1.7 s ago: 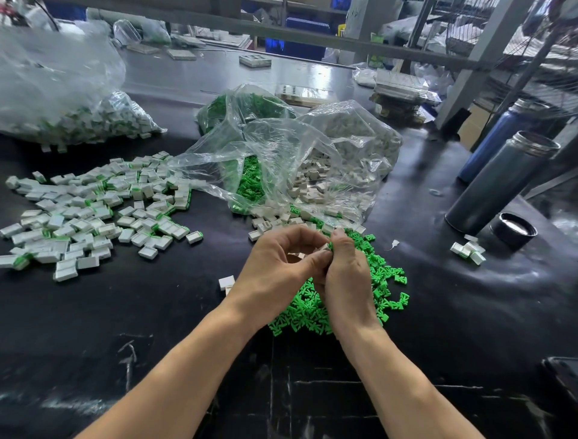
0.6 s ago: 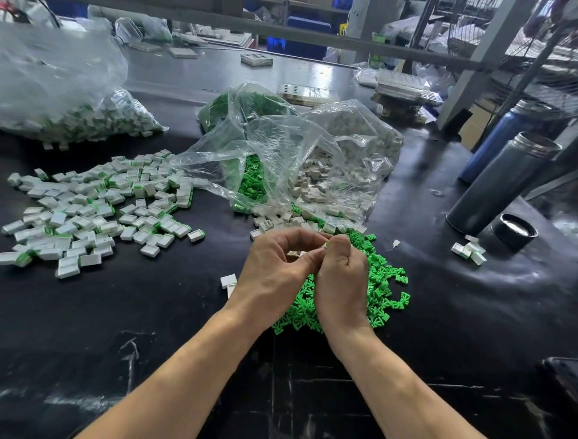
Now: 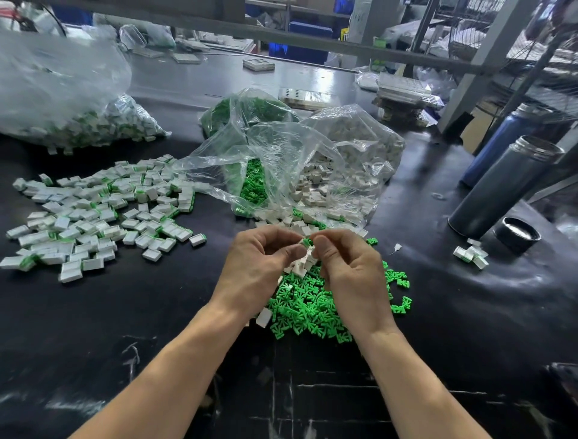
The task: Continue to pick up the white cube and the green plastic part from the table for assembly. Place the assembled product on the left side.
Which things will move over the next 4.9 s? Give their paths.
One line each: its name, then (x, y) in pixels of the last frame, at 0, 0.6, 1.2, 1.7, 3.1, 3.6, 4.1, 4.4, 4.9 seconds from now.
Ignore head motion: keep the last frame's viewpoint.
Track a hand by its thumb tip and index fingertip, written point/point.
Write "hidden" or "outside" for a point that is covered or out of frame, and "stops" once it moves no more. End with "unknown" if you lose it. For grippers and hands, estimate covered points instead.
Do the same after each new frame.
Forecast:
white cube with green insert: (306, 243) (308, 244) hidden hidden (186, 236) stops
green plastic clip: hidden hidden hidden hidden (324, 252) (318, 243) (314, 242) (314, 243) (311, 251)
left hand: (305, 248)/(305, 243) (305, 251)/(307, 245) (216, 233)/(216, 228) (213, 222)/(213, 212) (315, 256)/(298, 247) (310, 254)/(309, 250) (312, 255)/(310, 251) (313, 256)/(310, 250) (307, 258)/(306, 255)
right hand: (316, 237)/(312, 242) (311, 245)/(311, 250) (330, 230)/(329, 274) (329, 235)/(325, 271) (325, 250)/(331, 250) (322, 246)/(323, 239) (316, 250)/(316, 239) (317, 249)/(318, 245) (315, 252)/(312, 253)

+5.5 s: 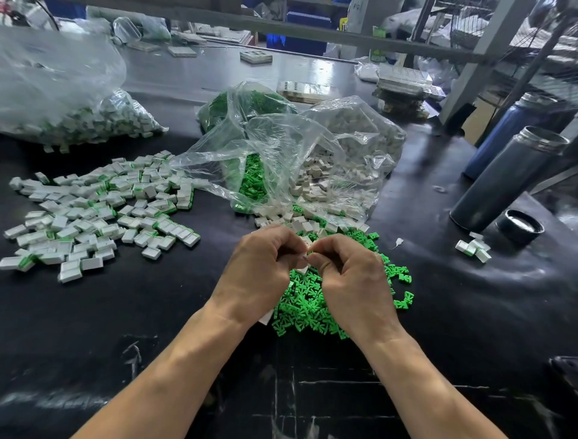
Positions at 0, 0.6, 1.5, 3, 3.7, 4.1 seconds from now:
white plastic cube: (304, 256) (306, 244) (323, 252) hidden hidden hidden
green plastic clip: (308, 254) (312, 242) (327, 248) hidden hidden hidden
left hand: (298, 259)/(307, 252) (304, 250)/(306, 244) (332, 253)/(329, 247) (265, 234)/(260, 224) (195, 232)/(193, 224) (249, 261)/(231, 264)
right hand: (311, 256)/(309, 257) (324, 237)/(311, 243) (340, 230)/(305, 254) (318, 239)/(316, 253) (312, 242)/(312, 256) (314, 249)/(316, 253)

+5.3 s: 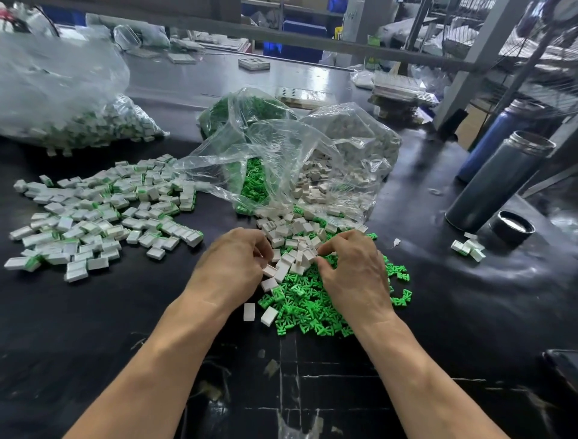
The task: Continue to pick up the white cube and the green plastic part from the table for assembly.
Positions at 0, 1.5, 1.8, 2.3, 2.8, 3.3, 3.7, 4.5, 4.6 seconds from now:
white plastic cube: hidden (288, 232) (296, 236) (300, 234) (305, 239) (304, 240) (302, 237) (300, 243) (299, 244)
green plastic clip: hidden hidden (312, 235) (313, 235) (313, 235) (314, 234) (310, 233) (304, 242) (304, 244)
left hand: (261, 260)/(271, 258) (287, 238)/(292, 233) (292, 235)/(303, 235) (295, 235)/(304, 231) (295, 238)/(308, 238) (305, 245)/(305, 233) (305, 244)/(301, 232) (298, 249)/(301, 245) (295, 250)/(300, 244)
right hand: (315, 257)/(320, 253) (307, 224)/(309, 220) (317, 232)/(312, 223) (324, 225)/(315, 221) (319, 231)/(317, 233) (323, 229)/(321, 233) (314, 232)/(313, 242) (306, 246)/(309, 250) (307, 247)/(307, 250)

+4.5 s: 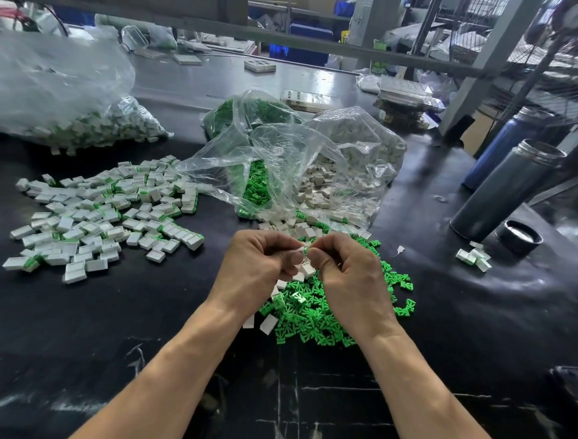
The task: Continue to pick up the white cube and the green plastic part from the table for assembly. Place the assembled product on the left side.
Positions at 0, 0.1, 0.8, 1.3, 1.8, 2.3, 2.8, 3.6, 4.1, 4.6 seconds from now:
white plastic cube: (302, 250) (301, 250) (300, 251) (316, 247) (320, 251) (317, 252) (314, 250) (302, 241) (302, 247) (259, 247)
green plastic clip: (306, 249) (305, 250) (315, 248) (322, 246) (326, 250) hidden hidden (306, 239) (306, 245) hidden
left hand: (299, 256)/(302, 251) (296, 256)/(302, 250) (300, 256)/(304, 253) (318, 250)/(317, 249) (320, 255)/(321, 254) (324, 256)/(322, 251) (322, 254)/(321, 251) (308, 249)/(300, 239) (307, 251)/(302, 243) (218, 241)/(217, 236)
right hand: (308, 252)/(310, 257) (308, 254)/(308, 256) (305, 254)/(304, 257) (335, 223)/(300, 271) (333, 226)/(305, 269) (337, 229)/(300, 256) (334, 229)/(299, 256) (311, 236)/(310, 242) (313, 238)/(311, 248) (319, 252)/(320, 260)

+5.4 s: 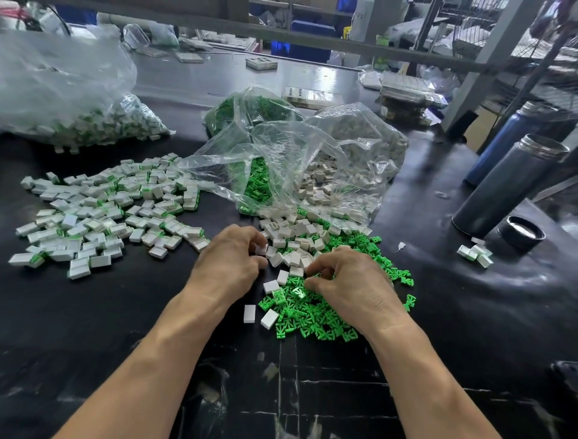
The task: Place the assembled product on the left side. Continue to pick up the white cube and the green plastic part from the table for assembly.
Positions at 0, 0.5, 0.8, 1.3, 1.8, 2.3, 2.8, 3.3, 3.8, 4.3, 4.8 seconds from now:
white plastic cube: (260, 251) (260, 250) (265, 246) (274, 236) (289, 235) (296, 239) (301, 239) (301, 243) (301, 249) (303, 251) (303, 260)
green plastic clip: hidden hidden hidden hidden (309, 238) (307, 236) (310, 235) (308, 239) (308, 246) (308, 251) (314, 247)
left hand: (264, 258)/(266, 242) (266, 253)/(262, 243) (271, 248)/(263, 239) (279, 231)/(277, 224) (289, 241)/(298, 227) (287, 234)/(306, 234) (298, 244)/(304, 238) (299, 244)/(304, 241) (299, 250)/(304, 247) (301, 257)/(308, 252) (298, 264)/(306, 259)
right hand: (300, 278)/(304, 273) (301, 279)/(307, 281) (298, 277)/(304, 275) (291, 279)/(304, 279) (311, 242)/(314, 235) (308, 242)/(310, 231) (319, 229)/(314, 239) (315, 234)/(311, 242) (312, 244)/(313, 254) (314, 245)/(314, 257) (310, 251)/(311, 263)

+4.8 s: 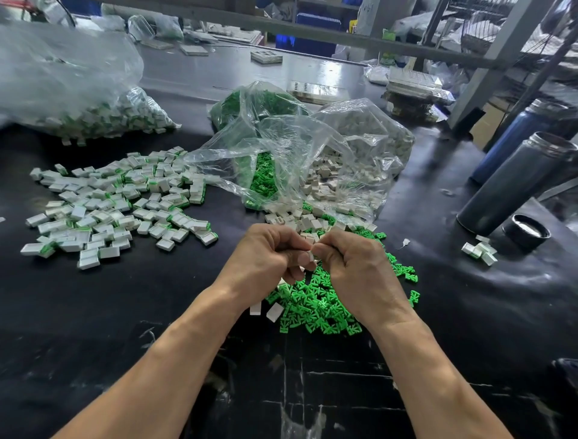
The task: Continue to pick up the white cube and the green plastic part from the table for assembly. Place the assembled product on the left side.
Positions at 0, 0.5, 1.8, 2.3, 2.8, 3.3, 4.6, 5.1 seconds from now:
white plastic cube: (309, 254) (322, 239) (317, 235) (306, 235) hidden hidden (211, 220) (211, 220)
green plastic clip: (320, 242) (327, 238) (321, 234) (309, 234) hidden hidden (214, 224) (214, 224)
white plastic cube: hidden hidden hidden hidden (277, 247) (277, 247) (274, 249) (290, 231)
green plastic clip: hidden hidden hidden hidden hidden hidden (332, 255) (326, 234)
left hand: (304, 258)/(311, 253) (324, 241)/(323, 237) (320, 239)/(320, 236) (312, 242)/(314, 229) (241, 230)/(243, 229) (205, 222)/(211, 218) (279, 252)/(280, 239) (294, 232)/(298, 222)
right hand: (316, 246)/(317, 258) (339, 211)/(311, 261) (340, 211)/(306, 241) (315, 230)/(312, 240) (318, 237)/(314, 240) (318, 239)/(315, 246) (327, 255)/(330, 247) (326, 231)/(326, 232)

